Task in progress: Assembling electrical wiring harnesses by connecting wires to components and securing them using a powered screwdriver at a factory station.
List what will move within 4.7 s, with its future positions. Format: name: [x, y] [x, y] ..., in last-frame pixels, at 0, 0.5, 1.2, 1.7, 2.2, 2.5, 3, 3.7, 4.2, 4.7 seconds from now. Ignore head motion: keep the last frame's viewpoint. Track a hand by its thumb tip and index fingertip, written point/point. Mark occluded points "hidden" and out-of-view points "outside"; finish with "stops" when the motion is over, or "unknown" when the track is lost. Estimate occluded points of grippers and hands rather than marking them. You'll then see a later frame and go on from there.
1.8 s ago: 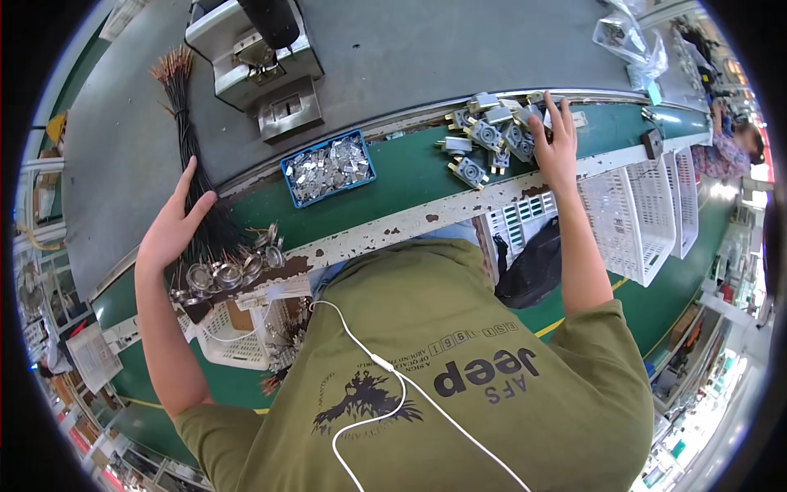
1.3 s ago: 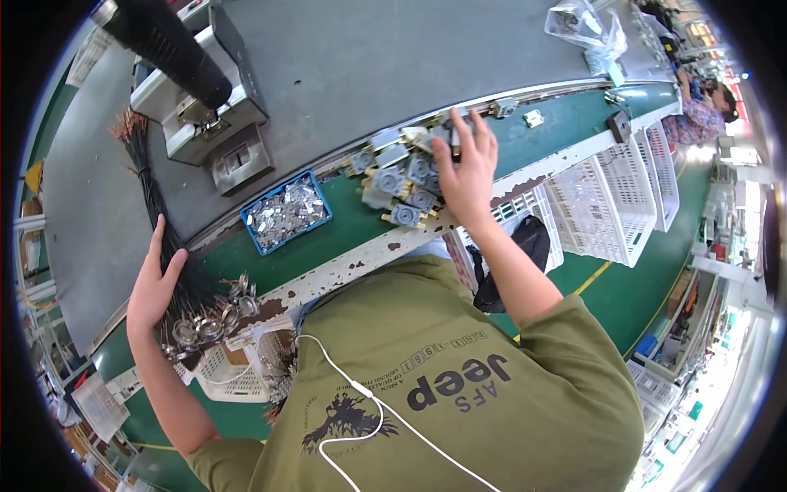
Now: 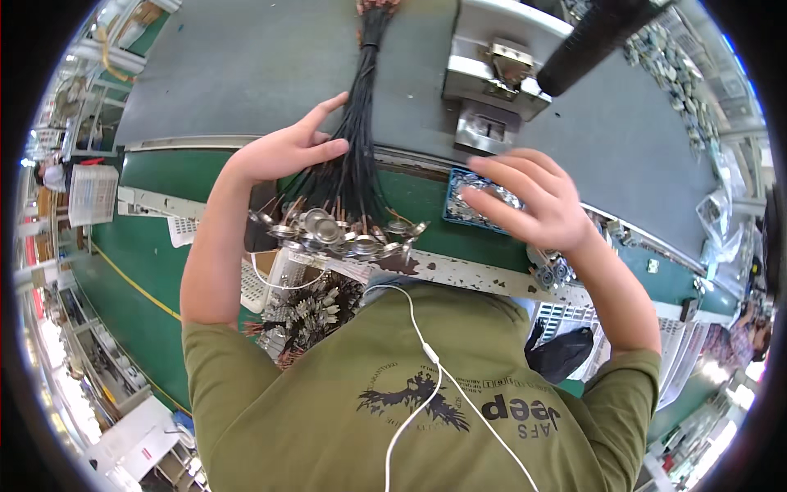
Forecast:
round metal capsule with black wire: hidden [403, 194] [488, 169] [539, 156] [532, 151] [547, 133] [525, 146] [486, 179] [470, 186] [479, 193]
gray switch housing with brass tabs: hidden hidden hidden hidden hidden hidden hidden [633, 237] [632, 238] [501, 131]
left hand: [342, 146]/[343, 98] [347, 147]/[348, 100] [448, 152]/[463, 117] [481, 152]/[483, 137] [483, 148]/[478, 140] [501, 156]/[509, 151] [475, 149]/[472, 139] [461, 178]/[500, 168] [454, 188]/[484, 172] [458, 195]/[484, 181]
right hand: [492, 197]/[470, 184] [404, 188]/[376, 174] [515, 189]/[516, 164] [539, 162]/[522, 142] [534, 157]/[513, 139] [553, 132]/[535, 110] [525, 152]/[511, 123] [646, 235]/[650, 212] [632, 252]/[643, 238] [503, 149]/[499, 120]

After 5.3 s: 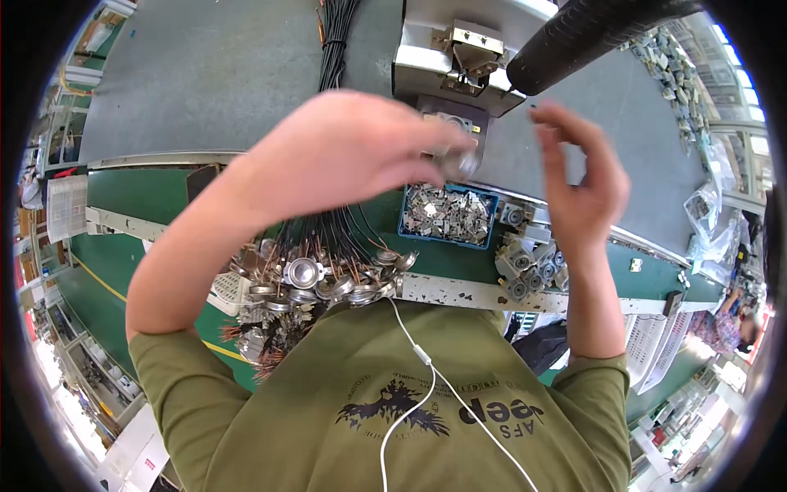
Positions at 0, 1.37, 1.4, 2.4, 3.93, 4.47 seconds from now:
black powered screwdriver: [590, 34] [617, 23] [618, 23] [611, 73] [612, 114] [577, 45]
round metal capsule with black wire: [457, 161] [456, 130] [457, 130] [456, 127] [465, 133] [456, 128]
left hand: [434, 177]/[457, 144] [433, 138]/[454, 118] [433, 138]/[454, 117] [440, 135]/[456, 114] [441, 144]/[455, 125] [410, 217]/[415, 206]
right hand: [530, 134]/[542, 105] outside outside outside [548, 35]/outside [603, 218]/[661, 167]

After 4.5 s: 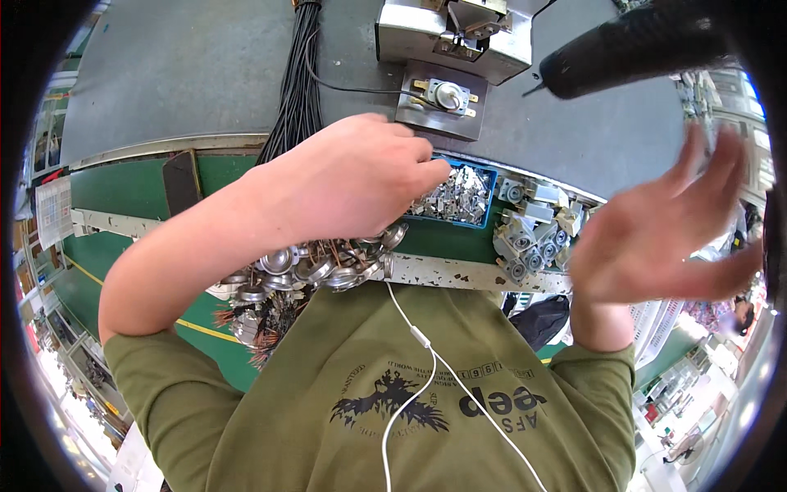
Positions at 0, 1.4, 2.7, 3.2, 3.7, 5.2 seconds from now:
blue tray of metal clips: [451, 193] [433, 217] [451, 196] [439, 189] [440, 221] [440, 190]
left hand: [400, 193]/[406, 181] [400, 168]/[417, 159] [344, 198]/[350, 184] [337, 172]/[340, 155] [330, 176]/[338, 158] [392, 109]/[405, 87]
right hand: [620, 203]/[686, 154] [450, 258]/[446, 223] [469, 237]/[468, 202] [463, 225]/[452, 177] [463, 260]/[453, 222] [572, 177]/[590, 143]

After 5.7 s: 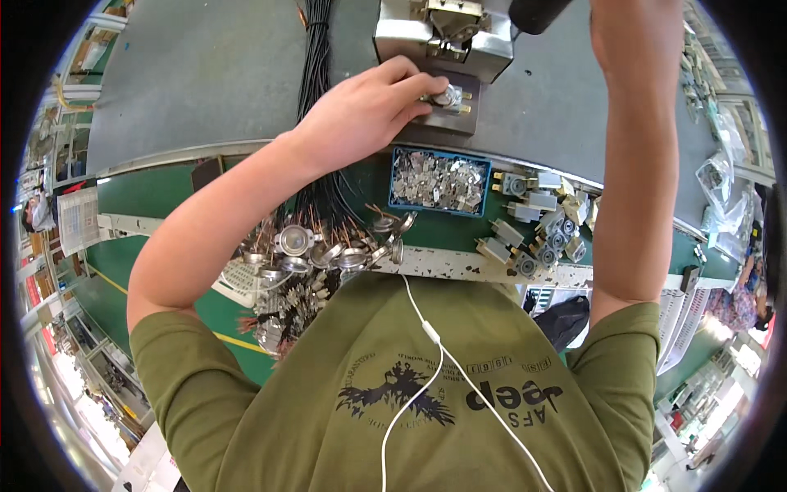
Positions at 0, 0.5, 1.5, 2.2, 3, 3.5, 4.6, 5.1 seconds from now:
black powered screwdriver: [539, 12] outside outside [583, 16] outside outside [616, 79] outside
left hand: [426, 114]/[438, 91] [422, 189]/[421, 182] [447, 189]/[440, 167] [425, 111]/[414, 103] [416, 115]/[416, 106] [425, 110]/[413, 86] [413, 124]/[445, 101] outside

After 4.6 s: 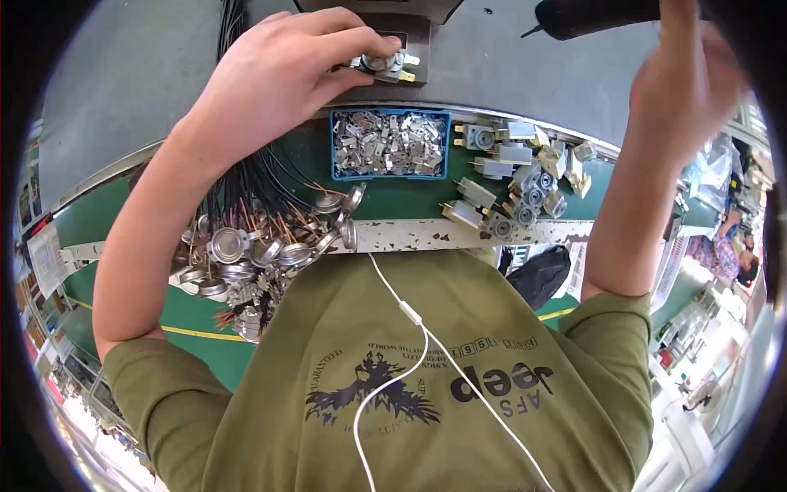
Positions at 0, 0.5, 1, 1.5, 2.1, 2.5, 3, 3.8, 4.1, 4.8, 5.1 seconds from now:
gray switch housing with brass tabs: hidden [513, 154] [517, 151] [491, 102] [441, 72] [384, 49] stops
round metal capsule with black wire: hidden hidden hidden hidden [362, 137] [405, 187] [476, 96] [425, 46] [471, 17] [407, 79] [390, 106]

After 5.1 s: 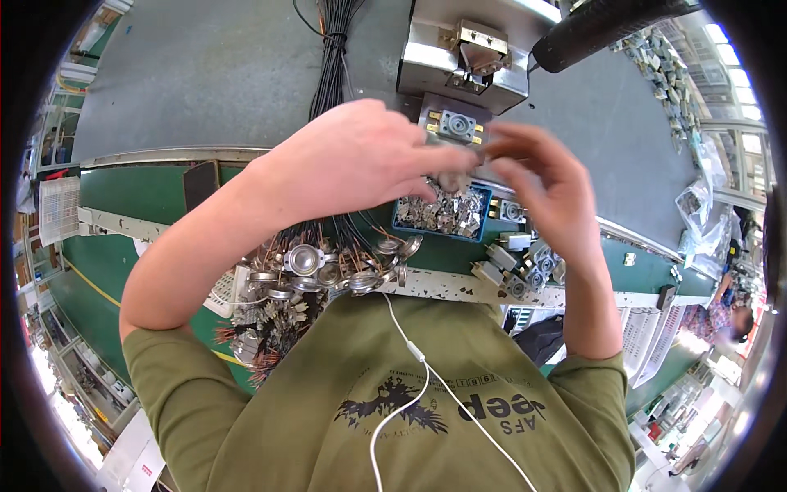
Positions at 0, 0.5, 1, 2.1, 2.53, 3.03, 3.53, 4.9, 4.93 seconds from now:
black powered screwdriver: [603, 27] [603, 27] [629, 61] [613, 7] outside [620, 67] [600, 58] [627, 65] [632, 53]
round metal capsule with black wire: [453, 176] [454, 127] stops
left hand: [421, 183]/[431, 159] [437, 137]/[455, 117] [438, 138]/[456, 120] [437, 138]/[458, 120] [433, 136]/[456, 119] [435, 134]/[455, 116] [436, 134]/[458, 115] [450, 216]/[450, 209] [451, 215]/[453, 207]
right hand: [497, 165]/[486, 130] [696, 114]/[718, 72] unknown

